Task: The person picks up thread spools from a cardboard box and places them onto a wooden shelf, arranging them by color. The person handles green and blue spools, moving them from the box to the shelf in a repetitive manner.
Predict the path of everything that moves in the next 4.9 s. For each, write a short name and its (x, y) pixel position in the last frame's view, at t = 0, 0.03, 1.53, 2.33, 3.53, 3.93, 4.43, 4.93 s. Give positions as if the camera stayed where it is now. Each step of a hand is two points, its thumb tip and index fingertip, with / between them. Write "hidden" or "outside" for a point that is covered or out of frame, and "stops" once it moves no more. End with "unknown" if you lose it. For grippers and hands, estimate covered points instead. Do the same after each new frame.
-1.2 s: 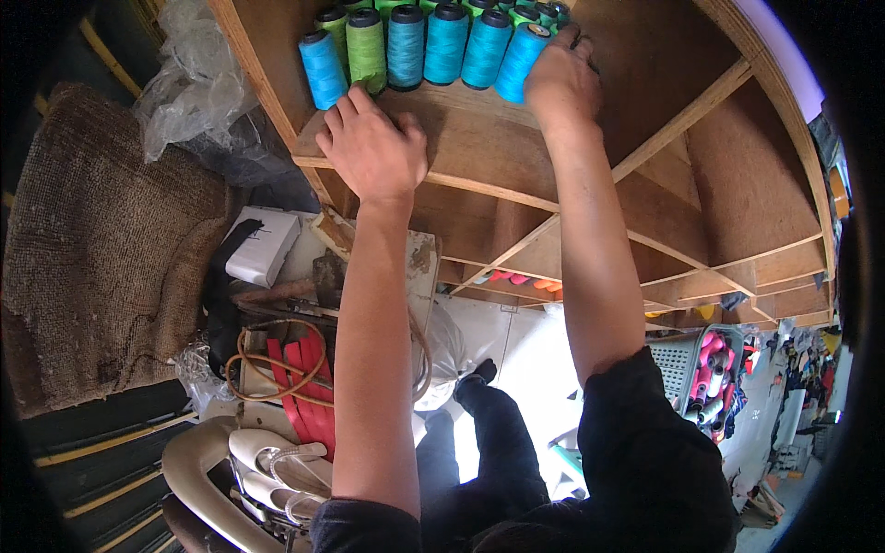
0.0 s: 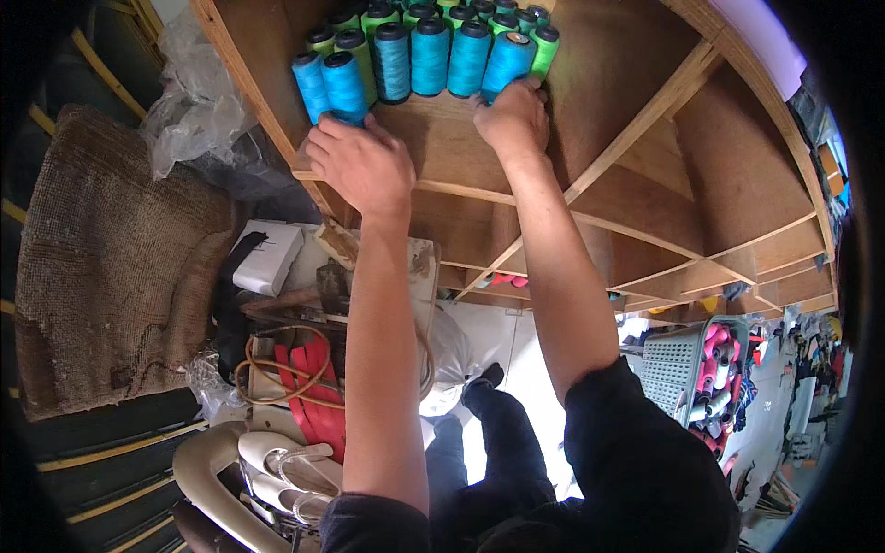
blue thread spool: (506, 66) (506, 67) (531, 72) stops
blue thread spool: (467, 59) (467, 59) (494, 58) stops
blue thread spool: (430, 57) (430, 57) (430, 57) (456, 51) (456, 55) (456, 55) (456, 55) hidden
green thread spool: (357, 61) (357, 61) (357, 61) (357, 61) (357, 61) (369, 57) (367, 43) (367, 62)
right hand: (466, 97)/(512, 82) (478, 96)/(526, 85) (471, 93)/(491, 103) (427, 90)/(448, 95) (363, 94)/(383, 60) (373, 87)/(390, 70) (378, 73)/(376, 77) (368, 67)/(392, 51)

